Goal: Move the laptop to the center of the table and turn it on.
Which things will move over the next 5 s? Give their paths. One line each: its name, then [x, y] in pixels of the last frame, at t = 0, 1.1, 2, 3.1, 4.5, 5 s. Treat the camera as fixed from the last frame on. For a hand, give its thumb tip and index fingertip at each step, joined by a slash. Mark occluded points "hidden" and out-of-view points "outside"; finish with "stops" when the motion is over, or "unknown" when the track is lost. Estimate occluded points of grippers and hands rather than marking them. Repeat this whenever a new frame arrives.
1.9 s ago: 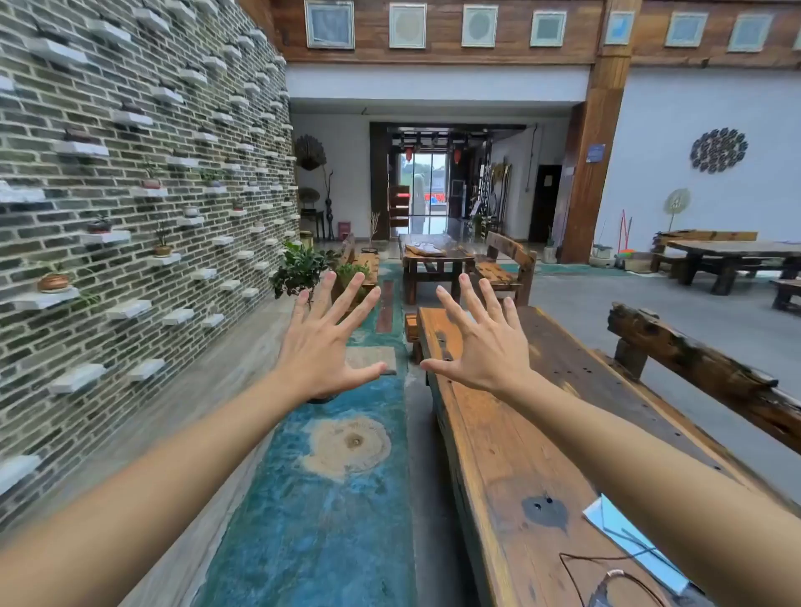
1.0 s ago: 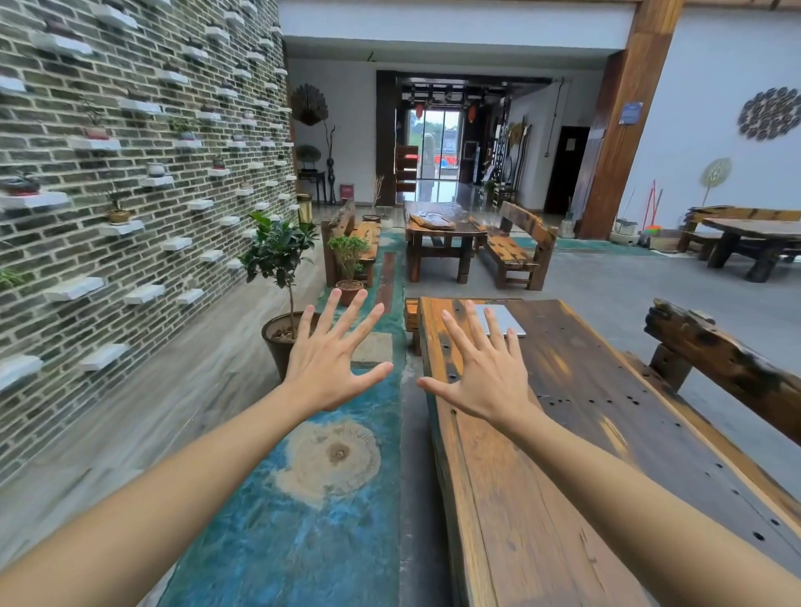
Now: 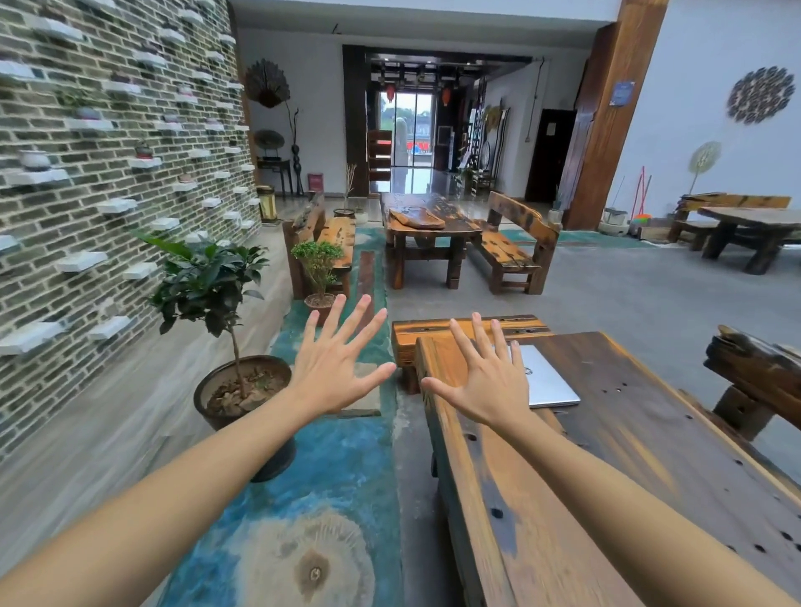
silver HP laptop: [537, 375] [537, 375] [527, 369] [521, 389] [501, 391] [504, 472]
left hand: [392, 363]/[383, 308] [422, 304]/[425, 289] [505, 335]/[514, 331] [506, 346]/[515, 348] [492, 343]/[510, 344] [500, 403]/[520, 405]
right hand: [426, 376]/[455, 317] [445, 320]/[470, 312] [541, 365]/[567, 394] [540, 400]/[557, 410] [503, 400]/[526, 413] [494, 498]/[525, 525]

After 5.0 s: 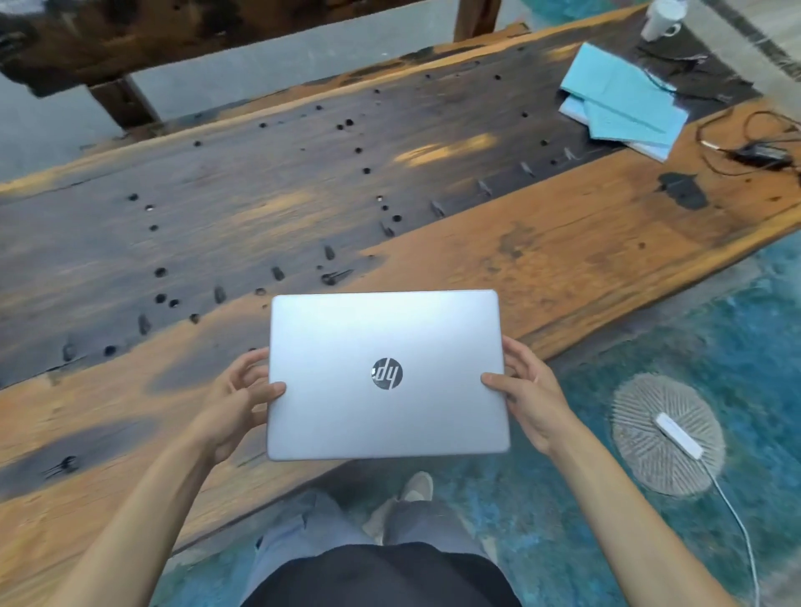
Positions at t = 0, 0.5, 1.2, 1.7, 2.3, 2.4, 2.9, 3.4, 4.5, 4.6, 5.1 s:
silver HP laptop: [387, 373] [488, 300] [519, 222] [535, 202] stops
left hand: [283, 390]/[277, 354] [398, 306]/[391, 282] [451, 240]/[446, 222] [481, 227]/[463, 222] [484, 235]/[465, 228] [482, 235]/[463, 228] [489, 237]/[474, 216] [493, 234]/[485, 226] [519, 248]/[491, 248] [504, 252]/[493, 253] [498, 263]/[497, 253]
right hand: [481, 381]/[493, 341] [571, 312]/[581, 282] [581, 220]/[581, 205] [588, 188]/[582, 180] [591, 188]/[582, 179] [590, 188]/[581, 180] [589, 192]/[584, 185] [588, 191]/[582, 181] [583, 233]/[552, 197] [579, 244]/[543, 209] [583, 233]/[546, 223]

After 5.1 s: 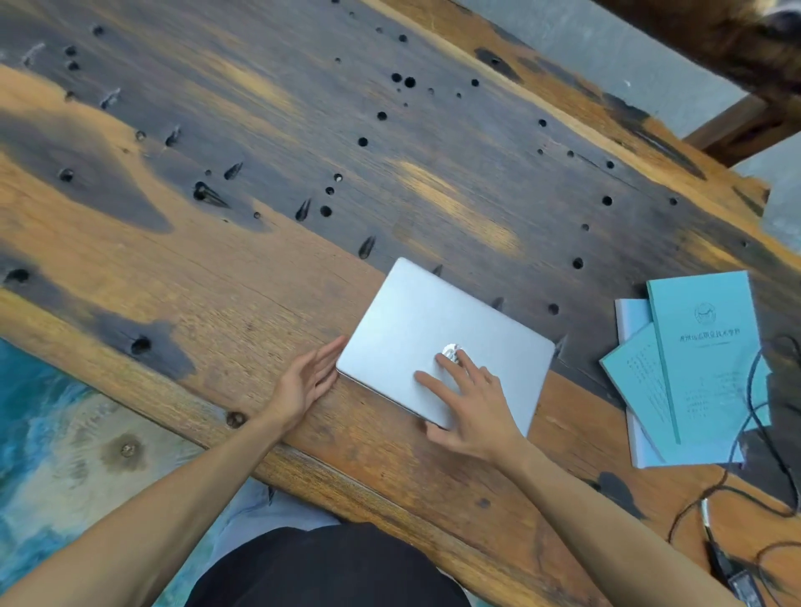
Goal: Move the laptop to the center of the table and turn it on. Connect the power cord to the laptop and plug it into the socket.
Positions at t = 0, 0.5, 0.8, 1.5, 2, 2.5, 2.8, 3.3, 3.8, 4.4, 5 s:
silver HP laptop: [447, 352] [462, 360] [464, 354] [463, 329] [470, 315] [475, 305] stops
left hand: [322, 352]/[347, 343] [365, 412]/[365, 358] [371, 404]/[350, 389] [372, 421]/[395, 371] [375, 403]/[398, 369] [374, 405]/[396, 370] [374, 406]/[398, 370] [390, 384]/[408, 337] [449, 407]/[477, 352] [557, 589]/[581, 510] outside/[793, 541]
right hand: [428, 427]/[420, 376] [472, 395]/[462, 371] [500, 393]/[480, 354] [523, 266]/[547, 231] [530, 225]/[562, 191] [536, 209]/[565, 176] [536, 217]/[563, 183] [536, 294]/[576, 256] [518, 481]/[582, 466] outside outside

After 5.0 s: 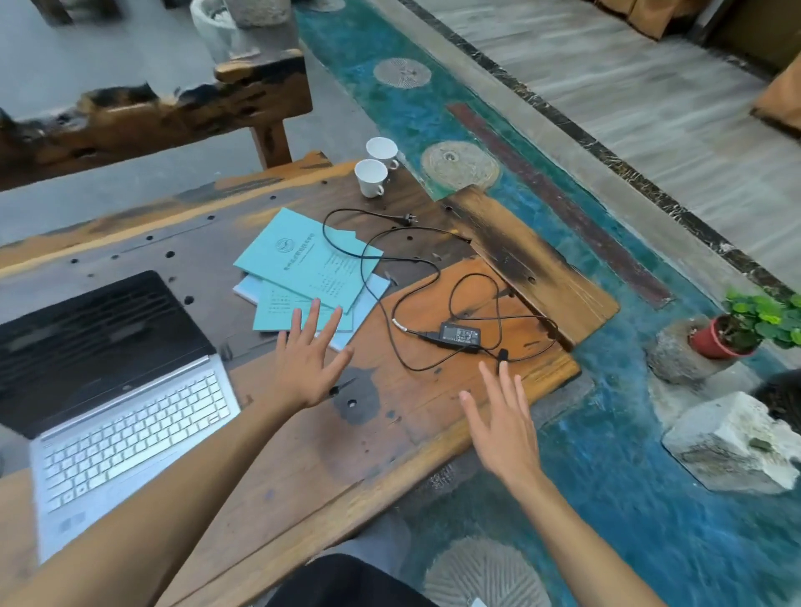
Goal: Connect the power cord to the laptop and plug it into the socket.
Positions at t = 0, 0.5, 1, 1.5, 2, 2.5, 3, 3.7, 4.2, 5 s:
black power adapter with cord: [459, 335] [459, 335] [459, 335] [460, 352] [461, 358] [458, 340] [457, 308] [431, 314] [423, 331] [444, 332]
left hand: [349, 345]/[335, 306] [354, 278]/[343, 253] [353, 234]/[342, 213] [377, 213]/[388, 202] [397, 223]/[399, 217] [369, 209]/[367, 206] [258, 248]/[251, 243] [10, 479]/outside [116, 431]/[109, 417] [197, 383]/[189, 368]
right hand: [465, 394]/[485, 360] [461, 326]/[470, 301] [467, 256]/[468, 249] [460, 233]/[457, 230] [468, 229]/[463, 231] [470, 223]/[473, 218] [431, 180]/[431, 176] [304, 180]/[302, 183] [264, 267]/[258, 256] [234, 356]/[234, 354]

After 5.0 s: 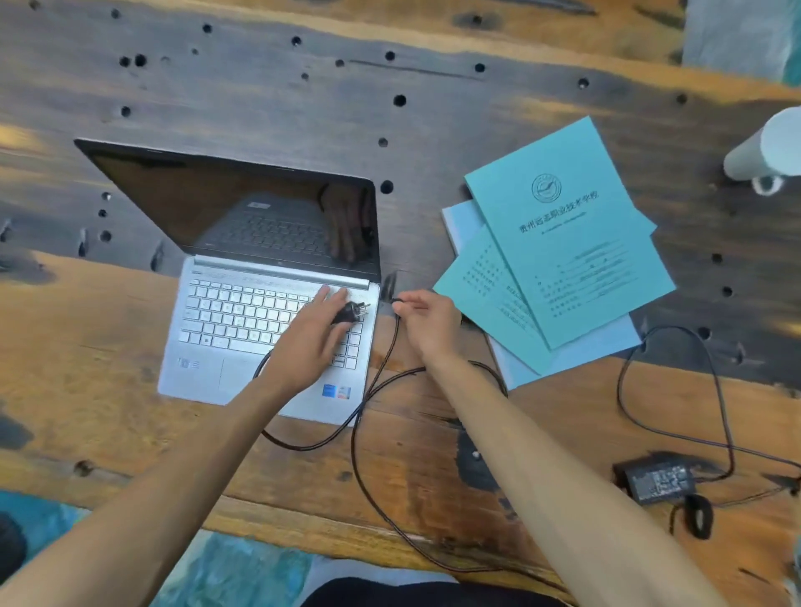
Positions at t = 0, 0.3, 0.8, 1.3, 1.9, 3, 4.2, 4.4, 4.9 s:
black power adapter with cord: [658, 481] [659, 480] [659, 478] [657, 478] [658, 480] [657, 536] [683, 552] [678, 548] [715, 599]
left hand: [345, 323]/[346, 292] [346, 324]/[346, 291] [346, 325]/[352, 302] [349, 324]/[352, 309] [351, 330]/[351, 308] [322, 438]/[320, 458] [447, 592]/[423, 599] [467, 598]/outside outside
right hand: [397, 307]/[398, 301] [395, 306]/[398, 298] [392, 303]/[393, 295] [394, 309]/[394, 293] [398, 321]/[399, 283] [470, 370]/[465, 358] outside outside outside

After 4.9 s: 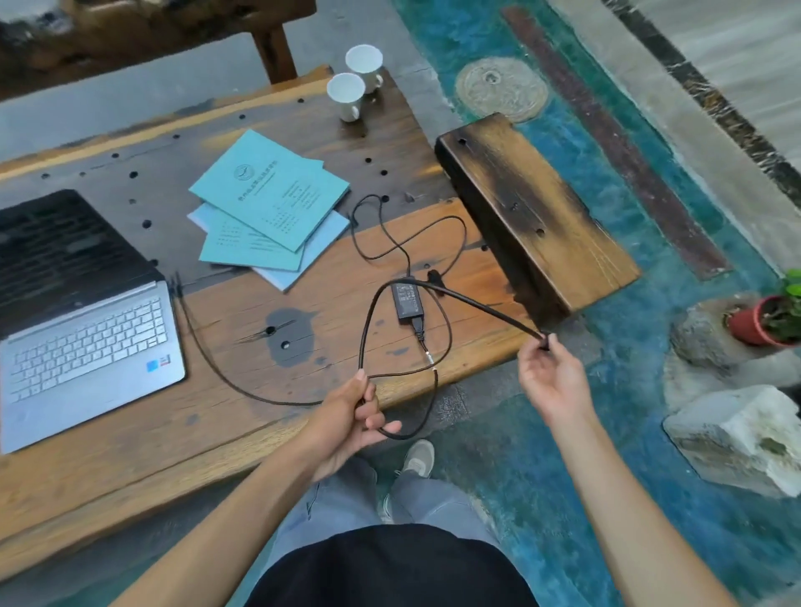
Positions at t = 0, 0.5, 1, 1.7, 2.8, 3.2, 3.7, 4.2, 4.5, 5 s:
black power adapter with cord: [407, 299] [462, 322] [458, 311] [465, 312] [408, 473] [382, 592] outside [361, 563] [373, 535] [388, 510]
left hand: [367, 375]/[371, 398] [456, 341]/[459, 363] [453, 318]/[472, 329] [477, 291]/[442, 303] [413, 487]/[416, 457] [379, 601]/[407, 562] outside [363, 563]/[380, 523] [376, 535]/[391, 518] [401, 521]/[408, 516]
right hand: [544, 335]/[540, 335] [543, 365]/[535, 363] [569, 384]/[562, 381] [580, 396]/[571, 392] [514, 596]/[514, 573] outside outside outside outside/[403, 597] [424, 573]/[429, 561]

